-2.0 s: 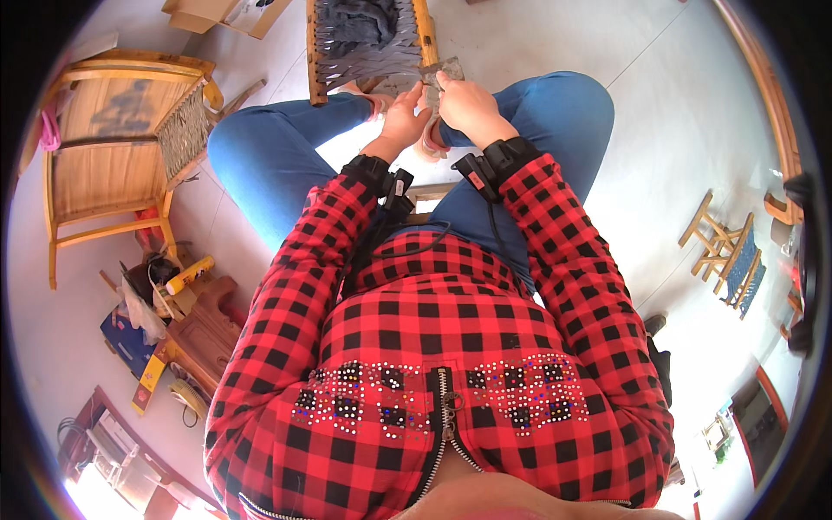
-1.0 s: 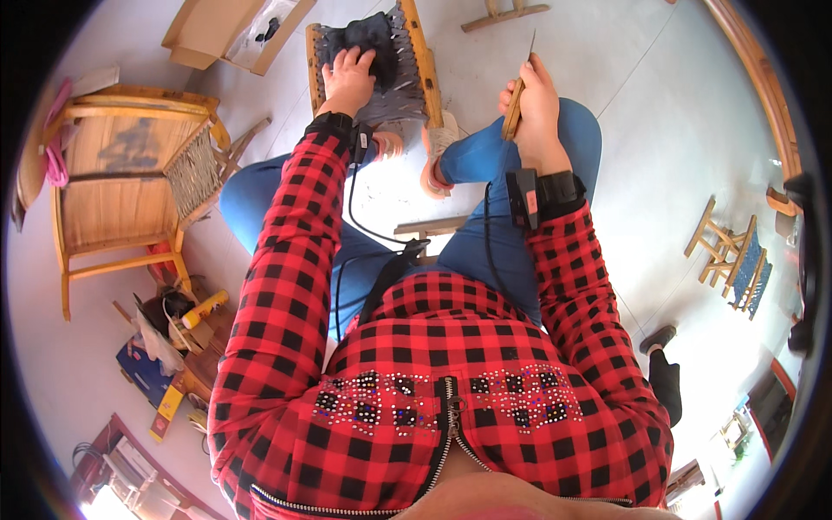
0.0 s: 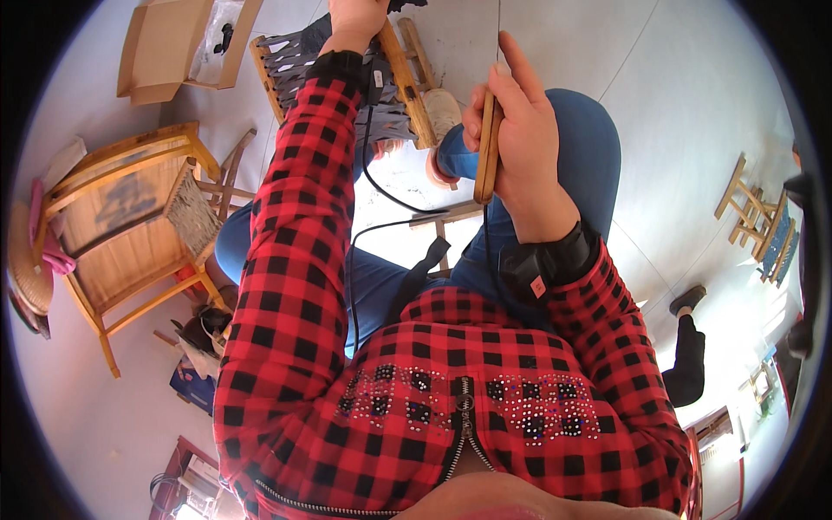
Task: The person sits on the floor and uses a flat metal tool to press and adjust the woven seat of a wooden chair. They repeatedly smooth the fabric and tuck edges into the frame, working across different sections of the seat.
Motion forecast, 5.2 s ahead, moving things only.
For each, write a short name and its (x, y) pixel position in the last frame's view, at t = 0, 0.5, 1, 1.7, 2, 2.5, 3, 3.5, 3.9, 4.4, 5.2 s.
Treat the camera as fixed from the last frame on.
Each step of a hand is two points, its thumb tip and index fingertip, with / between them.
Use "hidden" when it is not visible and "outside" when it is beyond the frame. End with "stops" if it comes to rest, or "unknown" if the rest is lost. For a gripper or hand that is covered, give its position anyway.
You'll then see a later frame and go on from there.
metal scraper with wooden handle: (494, 104) (474, 77) (473, 51) (486, 54) (495, 61) (498, 70) (480, 93) (445, 90) (440, 104) (476, 87) (480, 109)
dark gray cloth: (377, 13) (380, 46) (363, 86) (377, 76) (368, 96) (384, 63) (385, 64) (371, 76) (379, 70) (339, 95) (334, 114)
left hand: outside (409, 84)/(405, 71) (356, 122)/(351, 109) (424, 114)/(416, 113) (367, 95)/(360, 109) (434, 70)/(423, 48) (415, 22)/(431, 18) (368, 32)/(388, 32) (354, 44)/(352, 38) (346, 95)/(325, 79) (464, 139)/(457, 104)
right hand: (496, 69)/(494, 42) (478, 38)/(475, 12) (476, 21)/(478, 2) (480, 23)/(484, 5) (491, 30)/(494, 10) (487, 43)/(489, 22) (449, 67)/(437, 48) (443, 73)/(423, 71) (431, 96)/(409, 87) (458, 67)/(454, 55) (475, 115)/(471, 99)

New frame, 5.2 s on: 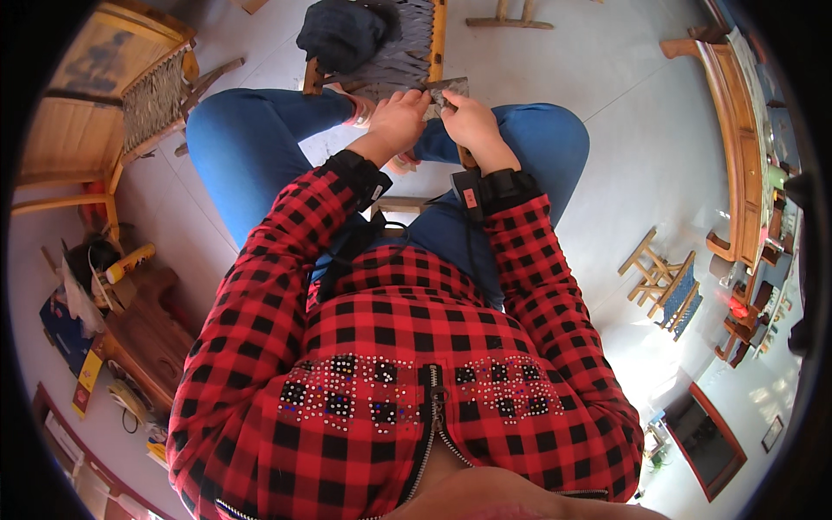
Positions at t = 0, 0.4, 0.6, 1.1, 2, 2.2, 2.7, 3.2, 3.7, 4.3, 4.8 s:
metal scraper with wooden handle: (451, 104) (450, 98) (450, 100) (456, 99) (447, 90) (451, 92) (474, 117) (498, 96) (483, 86) (459, 76) (452, 83)
dark gray cloth: (343, 34) (343, 34) (343, 34) (343, 34) (343, 34) (343, 34) (343, 34) (337, 35) (342, 43) (374, 39) (375, 39)
left hand: (420, 125)/(429, 93) (416, 122)/(429, 95) (417, 122)/(431, 98) (428, 122)/(438, 101) (433, 122)/(442, 109) (435, 122)/(444, 109) (430, 111)/(440, 100) (388, 59)/(392, 40) (387, 67)/(373, 74) (426, 90)/(418, 79) (422, 106)/(412, 95)
right hand: (446, 107)/(445, 93) (442, 104)/(443, 87) (441, 108)/(442, 93) (450, 110)/(452, 95) (437, 103)/(445, 98) (439, 105)/(449, 102) (463, 119)/(466, 101) (481, 82)/(486, 67) (470, 75)/(478, 71) (443, 74)/(463, 71) (441, 76)/(462, 78)

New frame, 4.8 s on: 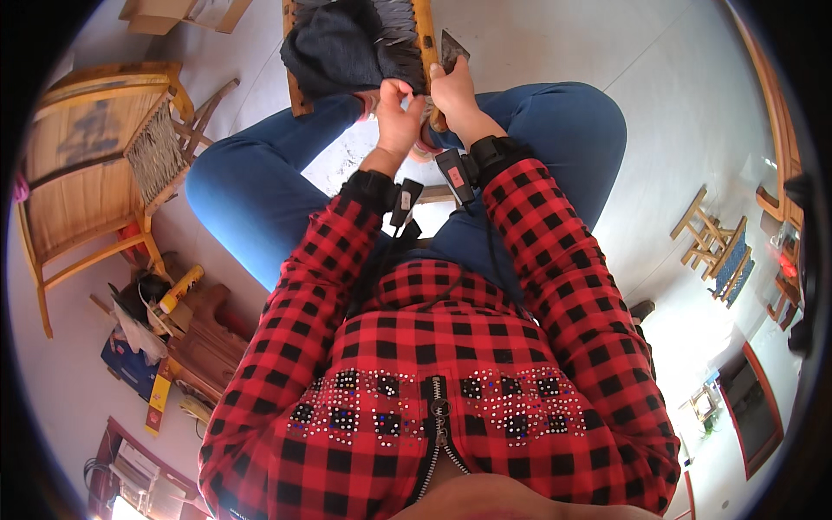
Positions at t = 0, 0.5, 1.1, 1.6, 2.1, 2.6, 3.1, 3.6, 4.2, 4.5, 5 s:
metal scraper with wooden handle: (449, 68) (448, 59) (441, 62) (438, 62) (436, 65) (435, 63) (433, 64) (432, 69) (433, 64) (436, 72) (442, 81)
dark gray cloth: (341, 49) (334, 38) (333, 33) (330, 33) (331, 35) (333, 43) (333, 41) (334, 38) (338, 48) (339, 79) (268, 94)
wooden folding stool with gray woven seat: (367, 36) (360, 25) (356, 22) (354, 23) (353, 24) (356, 27) (355, 27) (353, 27) (359, 31) (367, 40) (351, 46)
left hand: (422, 99)/(408, 91) (419, 71)/(400, 66) (411, 64)/(390, 65) (405, 62)/(384, 65) (403, 58)/(382, 62) (414, 88)/(398, 81) (410, 75)/(400, 72) (398, 62)/(387, 66) (414, 92)/(399, 85) (315, 26)/(300, 32) (348, 66)/(331, 55)
right hand: (433, 64)/(459, 60) (434, 58)/(457, 53) (425, 59)/(449, 53) (421, 61)/(448, 53) (420, 60)/(443, 53) (422, 57)/(445, 54) (420, 58)/(442, 54) (418, 60)/(440, 58) (422, 57)/(442, 57) (423, 61)/(440, 60) (426, 79)/(436, 49)

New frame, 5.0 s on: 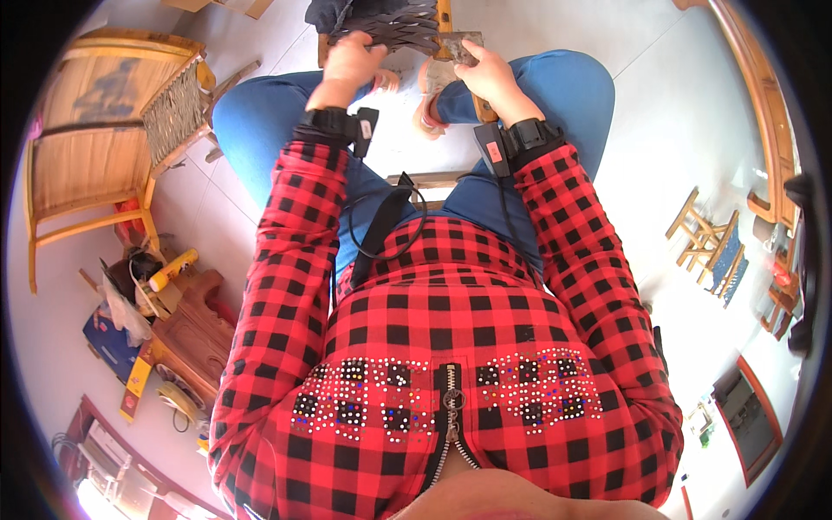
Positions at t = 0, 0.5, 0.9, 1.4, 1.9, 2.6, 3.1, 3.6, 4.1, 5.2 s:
metal scraper with wooden handle: (469, 68) (492, 70) (511, 71) (503, 100) (526, 113) (540, 125) (529, 122) (522, 120) stops
dark gray cloth: (341, 13) (341, 13) (341, 13) (361, 33) (368, 23) (366, 11) (369, 13) (369, 14) (361, 17) (352, 23)
wooden folding stool with gray woven seat: (387, 23) (380, 10) (399, 14) (416, 53) stops
left hand: (379, 44)/(363, 34) (346, 56)/(333, 51) (387, 85)/(383, 77) (403, 59)/(398, 38) (431, 98)/(424, 57) (436, 102)/(432, 63) (433, 104)/(430, 65) (431, 105)/(429, 67) (429, 106)/(427, 68) (424, 106)/(422, 72)
right hand: (455, 64)/(466, 38) (474, 64)/(490, 47) (501, 61)/(512, 56) (488, 93)/(518, 76) (519, 106)/(525, 100) (530, 114)/(535, 107) (522, 112)/(529, 103) (520, 115)/(527, 106) stops

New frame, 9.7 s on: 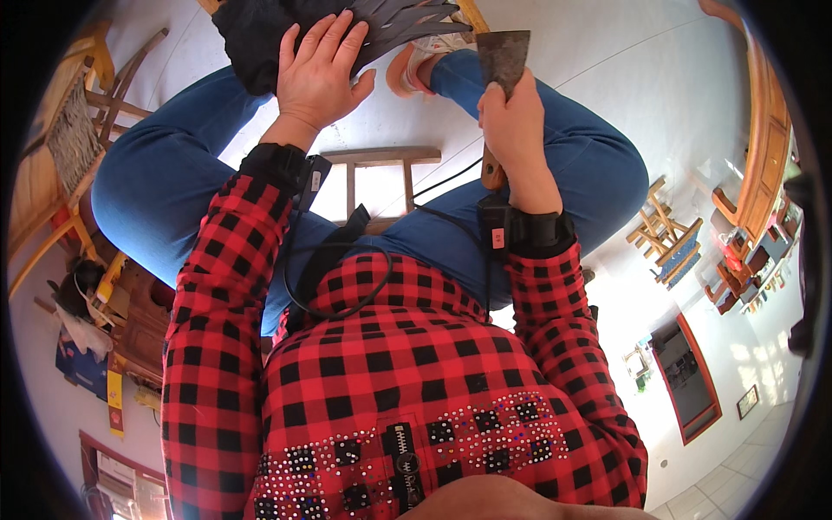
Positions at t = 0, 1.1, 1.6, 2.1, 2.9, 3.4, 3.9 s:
metal scraper with wooden handle: (499, 94) (486, 86) (480, 86) (484, 90) (506, 89) (481, 85) (460, 89)
right hand: (493, 85)/(500, 76) (479, 81)/(488, 68) (475, 81)/(486, 66) (478, 82)/(489, 71) (498, 75)/(502, 71) (474, 70)/(474, 70) (453, 74)/(460, 69)

